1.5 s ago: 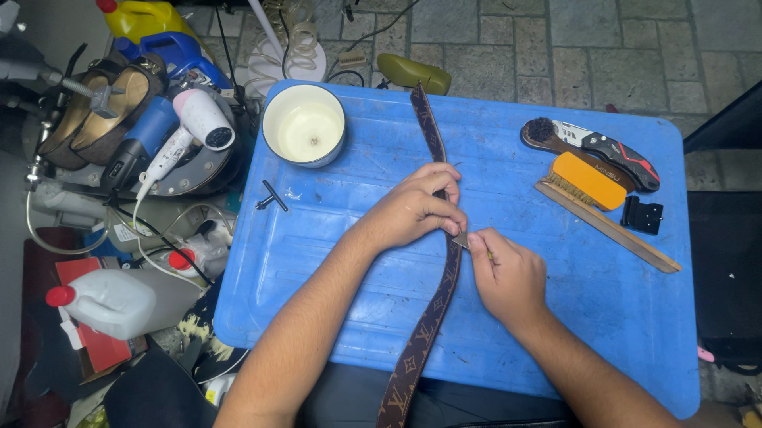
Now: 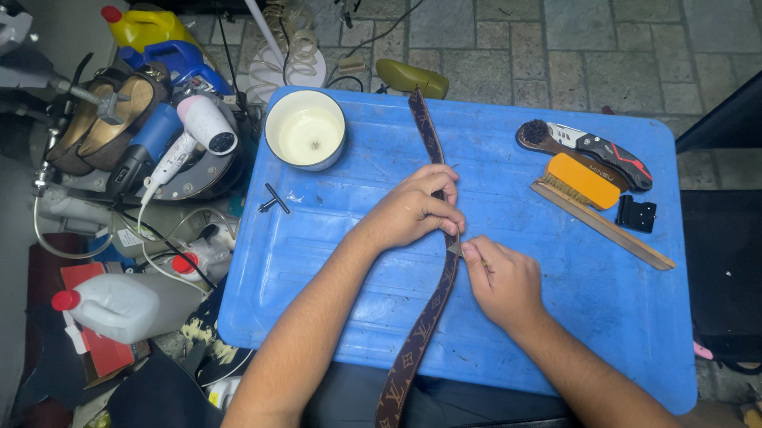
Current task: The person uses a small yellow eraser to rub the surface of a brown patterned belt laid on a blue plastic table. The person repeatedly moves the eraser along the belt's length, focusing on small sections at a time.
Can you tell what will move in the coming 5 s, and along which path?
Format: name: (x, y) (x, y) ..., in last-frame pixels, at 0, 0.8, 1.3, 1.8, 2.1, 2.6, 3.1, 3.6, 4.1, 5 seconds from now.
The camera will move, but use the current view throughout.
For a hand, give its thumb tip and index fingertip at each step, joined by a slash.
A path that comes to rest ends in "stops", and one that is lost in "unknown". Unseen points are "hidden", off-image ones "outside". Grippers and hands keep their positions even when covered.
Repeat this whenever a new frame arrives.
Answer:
small yellow-handled blade tool: (477, 259) (473, 265) (461, 278) (481, 260) (468, 266) (481, 262) (461, 279) (460, 284) (478, 236) (468, 237)
left hand: (455, 237)/(462, 226) (455, 237)/(462, 227) (453, 237)/(462, 227) (454, 236)/(461, 226) (454, 236)/(460, 228) (454, 236)/(461, 224) (453, 236)/(460, 226) (453, 234)/(460, 225) (449, 227)/(452, 211) (449, 226)/(452, 212)
right hand: (467, 247)/(467, 252) (461, 255)/(464, 262) (453, 272)/(458, 278) (469, 246)/(469, 248) (462, 257)/(463, 264) (468, 247)/(469, 251) (455, 272)/(457, 277) (452, 279)/(456, 283) (467, 222)/(467, 225) (461, 227)/(466, 235)

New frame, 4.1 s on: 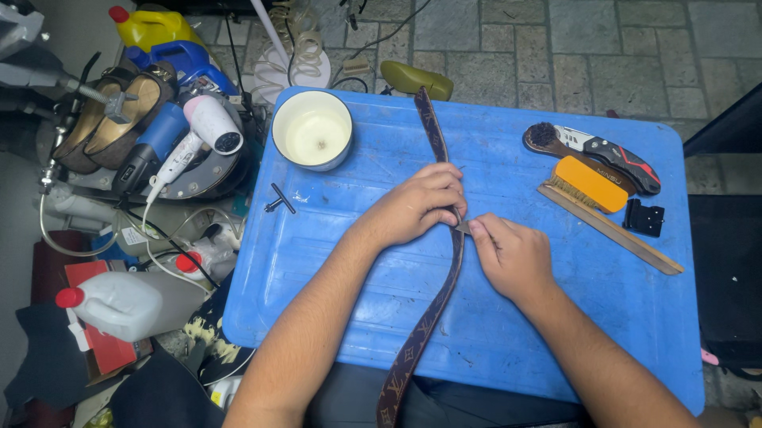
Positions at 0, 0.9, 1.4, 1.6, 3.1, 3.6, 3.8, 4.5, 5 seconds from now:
brown patterned belt: (457, 259) (457, 257) (455, 259) (456, 257) (455, 256) (454, 248) (456, 251) (469, 243) (469, 244)
small yellow-handled blade tool: (486, 238) (475, 239) (473, 248) (474, 242) (485, 252) (491, 231) (488, 231) (491, 230) (493, 242)
left hand: (457, 228)/(460, 213) (457, 227)/(460, 213) (457, 227)/(460, 213) (456, 227)/(459, 213) (453, 308)/(437, 273) (445, 279)/(440, 257) (459, 268)/(448, 245) (464, 235)/(459, 233) (484, 248)/(474, 235)
right hand: (474, 224)/(475, 226) (469, 229)/(473, 236) (467, 235)/(473, 242) (469, 231)/(474, 238) (478, 256)/(477, 239) (482, 231)/(482, 227) (484, 230)/(480, 238) (493, 235)/(484, 230) (495, 237)/(483, 231)

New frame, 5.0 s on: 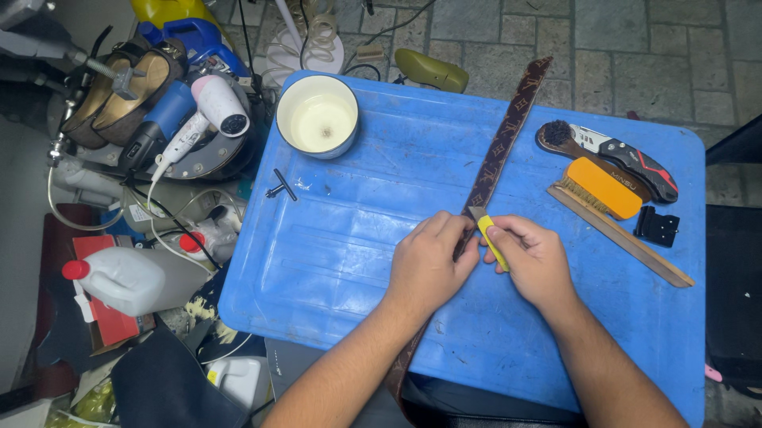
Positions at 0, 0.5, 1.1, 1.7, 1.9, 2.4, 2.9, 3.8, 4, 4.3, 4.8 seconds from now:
small yellow-handled blade tool: (491, 237) (490, 237) (494, 231) (529, 217) (528, 218) (515, 219) (496, 261) (506, 239) (505, 233) (496, 224) (499, 223)
left hand: (478, 242)/(469, 229) (467, 237)/(464, 233) (470, 244)/(468, 242) (489, 253)/(485, 231) (488, 243)/(481, 233) (471, 227)/(466, 223) (468, 231)/(463, 230) (467, 218)/(508, 194) (469, 219)/(492, 195) (475, 214)/(481, 200) (468, 213)/(471, 202)
right hand: (492, 232)/(481, 225) (489, 233)/(482, 229) (495, 227)/(487, 229) (507, 227)/(516, 225) (500, 225)/(516, 225) (515, 222)/(507, 235) (491, 256)/(489, 262) (503, 230)/(492, 226) (507, 232)/(494, 225) (504, 229)/(501, 226) (483, 215)/(488, 215)

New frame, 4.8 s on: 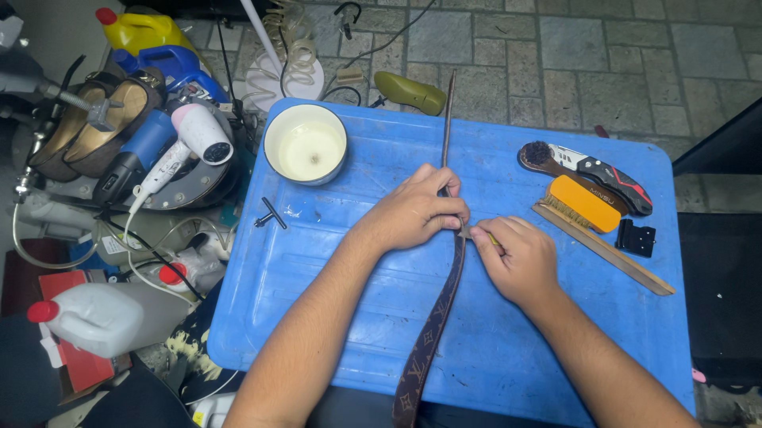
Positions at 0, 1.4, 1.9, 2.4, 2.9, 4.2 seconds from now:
small yellow-handled blade tool: (489, 239) (485, 235) (485, 244) (485, 236) (480, 254) (483, 268)
right hand: (474, 232)/(478, 231) (469, 225)/(474, 226) (470, 232)/(474, 233) (467, 225)/(472, 226) (466, 241)/(473, 245) (467, 253)/(472, 258)

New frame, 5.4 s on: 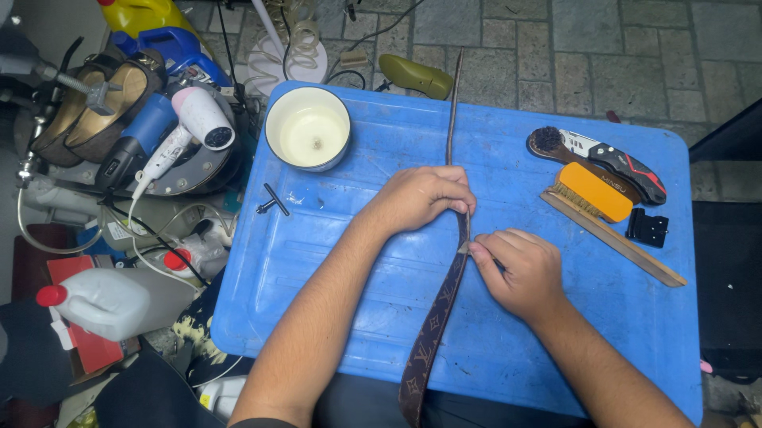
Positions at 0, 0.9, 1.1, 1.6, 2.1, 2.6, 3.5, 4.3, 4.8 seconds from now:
small yellow-handled blade tool: (488, 257) (497, 239) (490, 253) (497, 241) (493, 257) (493, 242) (493, 242) (492, 252) (490, 249)
right hand: (473, 246)/(478, 246) (480, 228)/(482, 226) (473, 244)/(475, 241) (480, 229)/(480, 228) (475, 246)/(477, 242) (476, 232)/(479, 232) (476, 231)/(479, 229) (474, 239)/(476, 238) (473, 238)/(476, 239)

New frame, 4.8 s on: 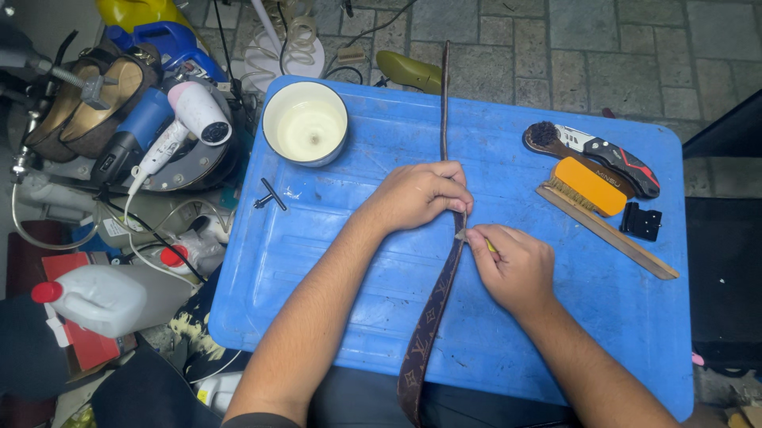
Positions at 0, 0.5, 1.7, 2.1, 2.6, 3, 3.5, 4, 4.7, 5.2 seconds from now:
small yellow-handled blade tool: (487, 244) (492, 230) (490, 228) (484, 253) (486, 259) (475, 280) (487, 224) (475, 265) (506, 233) (482, 222)
left hand: (465, 208)/(470, 207) (464, 208)/(469, 205) (465, 207)/(470, 205) (466, 206)/(469, 206) (465, 207)/(469, 208) (463, 206)/(466, 206) (459, 202)/(465, 202) (461, 200)/(466, 199) (448, 238)/(463, 219) (456, 219)/(466, 209)
right hand: (471, 233)/(474, 234) (475, 218)/(478, 217) (474, 216)/(478, 220) (467, 239)/(471, 244) (467, 247)/(470, 251) (458, 273)/(465, 276) (473, 216)/(475, 212) (461, 260)/(463, 257) (497, 236)/(493, 228) (476, 223)/(478, 217)

